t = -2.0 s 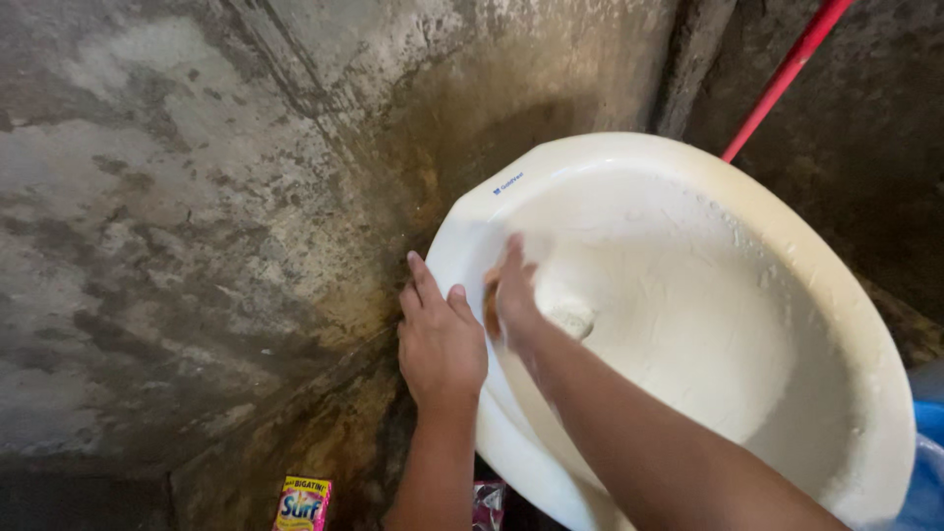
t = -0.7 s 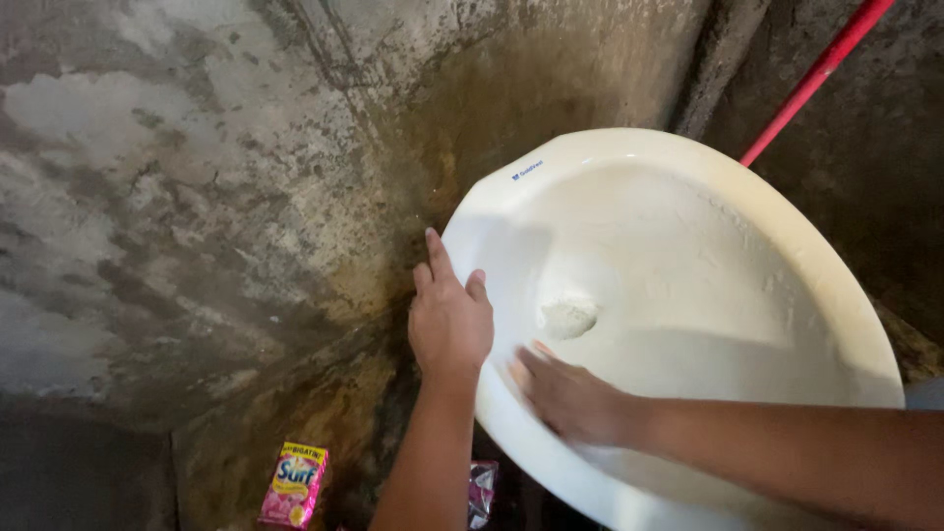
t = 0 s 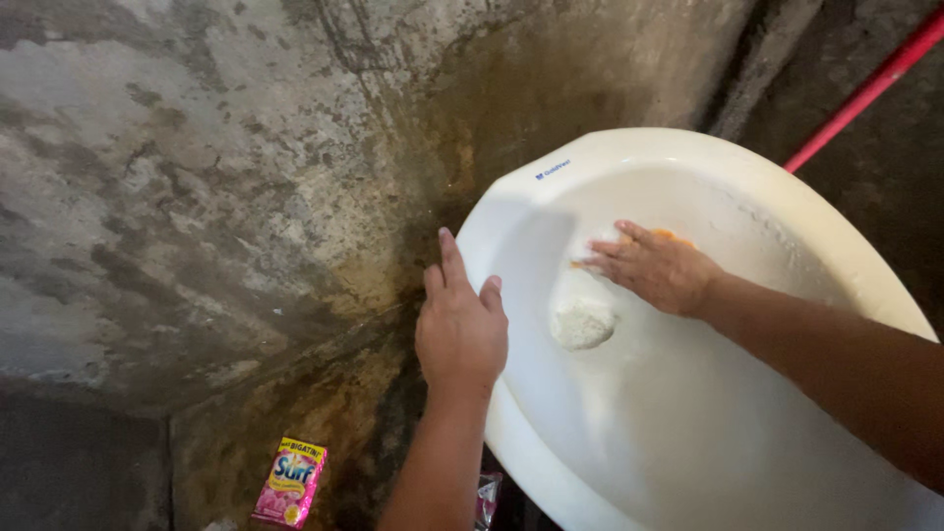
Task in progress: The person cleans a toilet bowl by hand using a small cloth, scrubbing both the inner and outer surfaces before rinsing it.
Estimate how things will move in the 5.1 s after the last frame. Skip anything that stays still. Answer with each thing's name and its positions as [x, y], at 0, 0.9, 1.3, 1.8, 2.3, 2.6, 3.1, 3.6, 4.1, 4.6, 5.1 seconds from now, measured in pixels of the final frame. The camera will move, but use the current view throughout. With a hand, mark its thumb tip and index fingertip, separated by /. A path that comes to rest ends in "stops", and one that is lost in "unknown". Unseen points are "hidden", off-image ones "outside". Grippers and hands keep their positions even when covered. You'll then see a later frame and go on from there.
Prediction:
small orange cloth: [649, 242] [682, 282] [622, 381] [767, 385] [598, 393] [488, 398] [470, 219] [675, 152] [865, 284] [747, 169] [858, 270]
left hand: [495, 283]/[438, 234] [491, 278]/[435, 234] [493, 275]/[434, 230] [497, 276]/[432, 231] [454, 362]/[475, 343] [360, 378]/[422, 338] [379, 337]/[378, 299] [506, 308]/[455, 229] [510, 297]/[448, 226] [509, 302]/[447, 234] [507, 303]/[468, 232]
right hand: [631, 282]/[593, 260] [689, 329]/[660, 287] [614, 417]/[606, 373] [813, 453]/[796, 424] [518, 362]/[516, 406] [519, 465]/[490, 390] [441, 279]/[432, 235] [675, 198]/[668, 130] [845, 337]/[906, 243] [715, 213]/[772, 165] [809, 296]/[891, 286]

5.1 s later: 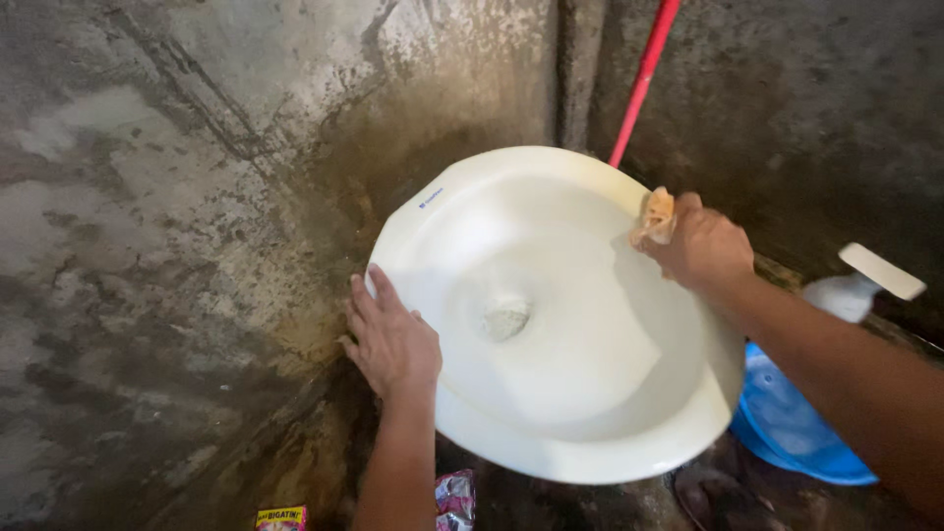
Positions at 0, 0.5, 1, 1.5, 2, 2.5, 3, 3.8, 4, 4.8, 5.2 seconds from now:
small orange cloth: [656, 217] [676, 317] [661, 385] [677, 303] [613, 246] [652, 251] [678, 373] hidden hidden hidden [619, 371]
left hand: [415, 313]/[367, 265] [456, 378]/[445, 378] [480, 406]/[469, 393] [631, 422]/[611, 422] [636, 412]/[623, 410] [642, 405]/[629, 398] [645, 392]/[626, 383] [688, 424]/[629, 375] [692, 428]/[634, 375] [689, 400]/[634, 378] [688, 387]/[632, 377]
right hand: [633, 245]/[681, 223] [626, 357]/[662, 335] [657, 401]/[632, 331] [676, 322]/[671, 301] [626, 262]/[633, 202] [660, 275]/[688, 224] [655, 401]/[705, 350] [638, 357]/[608, 355] [601, 352]/[585, 347] [590, 349]/[579, 345] [601, 374]/[597, 374]

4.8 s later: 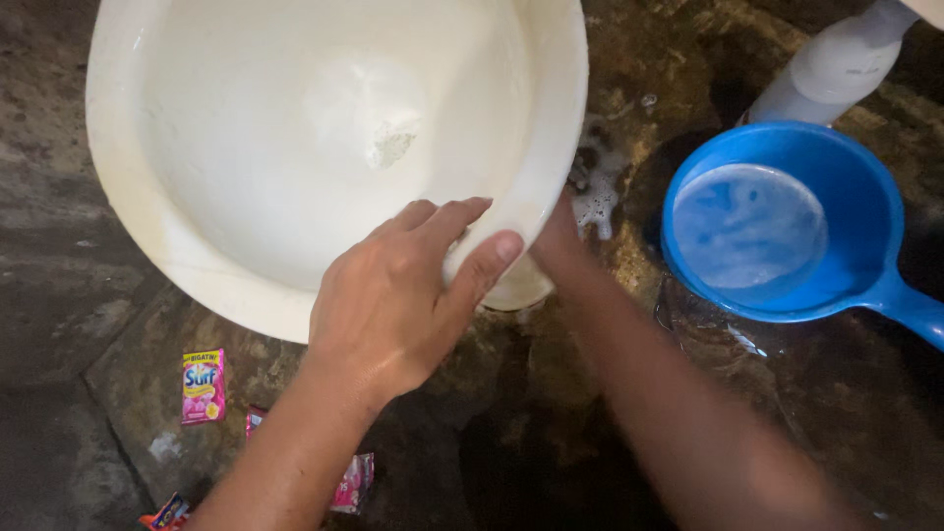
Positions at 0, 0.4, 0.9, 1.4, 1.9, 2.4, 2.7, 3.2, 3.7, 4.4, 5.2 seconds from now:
small orange cloth: hidden [563, 208] [542, 253] [521, 76] outside [500, 95] [499, 132] [464, 13] [526, 193] [166, 254] [301, 197]
left hand: [511, 240]/[475, 214] [508, 220]/[473, 213] [487, 222]/[484, 234] [466, 240]/[480, 209] [457, 228]/[462, 201] [402, 243]/[400, 207] [275, 268]/[186, 230] [228, 245]/[126, 254] [229, 255]/[186, 242] [145, 308]/[196, 305] [230, 188]/[271, 144]
right hand: [511, 183]/[504, 179] [535, 214]/[539, 214] [564, 188]/[538, 176] [491, 183]/[500, 117] [515, 15]/outside [477, 203]/[483, 107] [505, 188]/[495, 108] [498, 76]/[461, 24] [403, 257]/[416, 244] [248, 323]/[187, 275] [380, 301]/[335, 199]

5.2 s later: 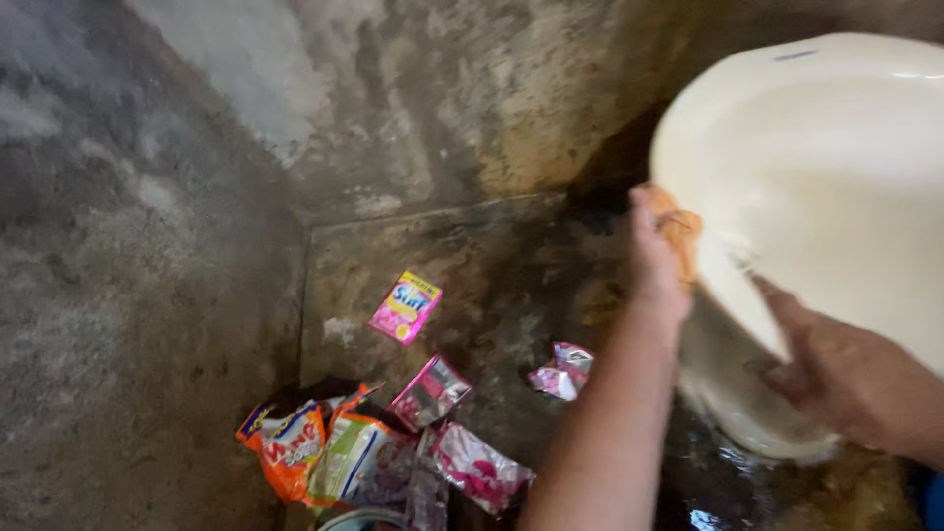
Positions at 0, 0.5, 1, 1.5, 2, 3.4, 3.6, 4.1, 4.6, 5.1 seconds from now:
small orange cloth: [676, 236] [736, 302] [729, 194] [727, 209] [725, 222] [798, 438] [737, 373] [576, 243] [561, 171] [784, 98]
left hand: [642, 191]/[682, 185] [674, 248]/[719, 226] [709, 225]/[710, 222] [694, 224]/[708, 216] [750, 206]/[746, 209] [781, 409]/[774, 399] [726, 357]/[727, 352] [564, 232]/[558, 197] [567, 152]/[551, 119] [729, 67]/[746, 69]
right hand: [757, 371]/[765, 275] [690, 238]/[725, 167] unknown

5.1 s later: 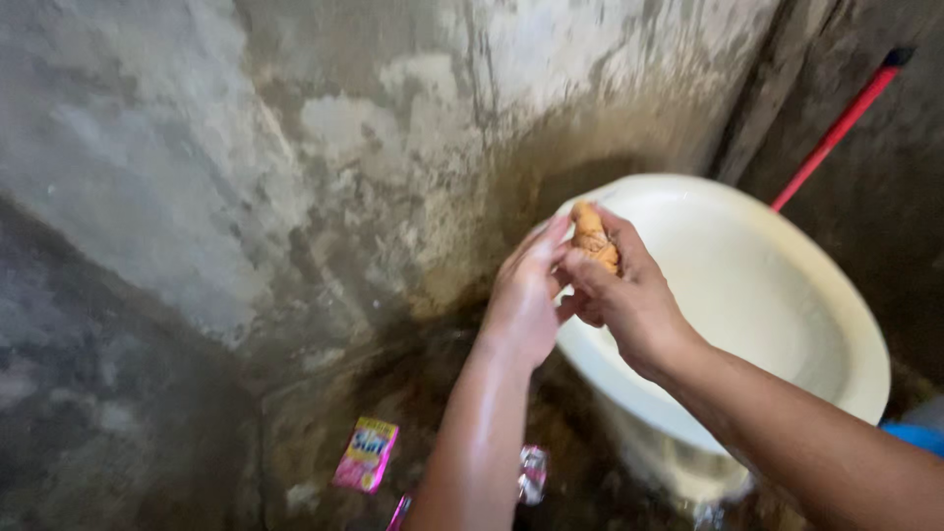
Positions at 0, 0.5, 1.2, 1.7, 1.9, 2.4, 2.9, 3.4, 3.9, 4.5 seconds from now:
small orange cloth: [593, 242] [532, 257] [652, 169] [577, 185] [657, 172] [716, 210] [577, 213] [748, 257] [657, 192] [765, 205]
left hand: [552, 234]/[566, 225] [504, 256]/[482, 252] [565, 273]/[534, 245] [568, 267]/[533, 231] [569, 268]/[544, 227] [573, 267]/[553, 225] [574, 266]/[554, 223] [571, 257]/[554, 223] stops
right hand: [576, 257]/[577, 223] [522, 303]/[516, 275] [644, 175]/[640, 159] [564, 215]/[566, 211] [638, 194]/[646, 169] [706, 233]/[703, 191] [592, 248]/[561, 201] [774, 316]/[746, 282] [661, 222]/[632, 188] [757, 255]/[726, 221]

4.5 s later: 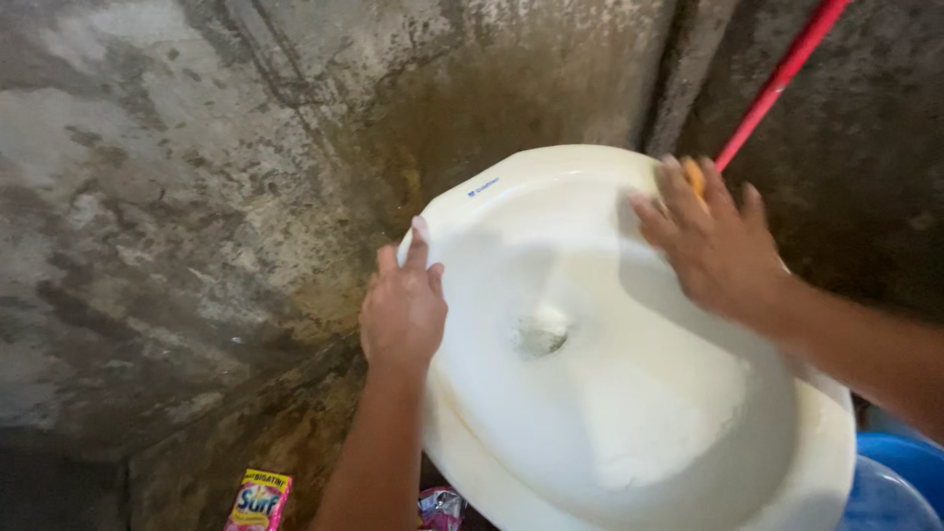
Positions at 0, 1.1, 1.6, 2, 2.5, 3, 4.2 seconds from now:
small orange cloth: [690, 180] [503, 420] [485, 223] [434, 280] [507, 211] [458, 296] [699, 471]
left hand: [437, 269]/[416, 225] [418, 304]/[390, 266] [433, 286]/[389, 259] [441, 276]/[388, 251] [434, 286]/[390, 245] [427, 278]/[396, 253] [450, 291]/[395, 239]
right hand: [680, 249]/[642, 203] [527, 438]/[506, 418] [499, 232]/[512, 217] [428, 289]/[440, 285] [525, 213]/[531, 209] [453, 281]/[462, 281] [716, 482]/[714, 449]

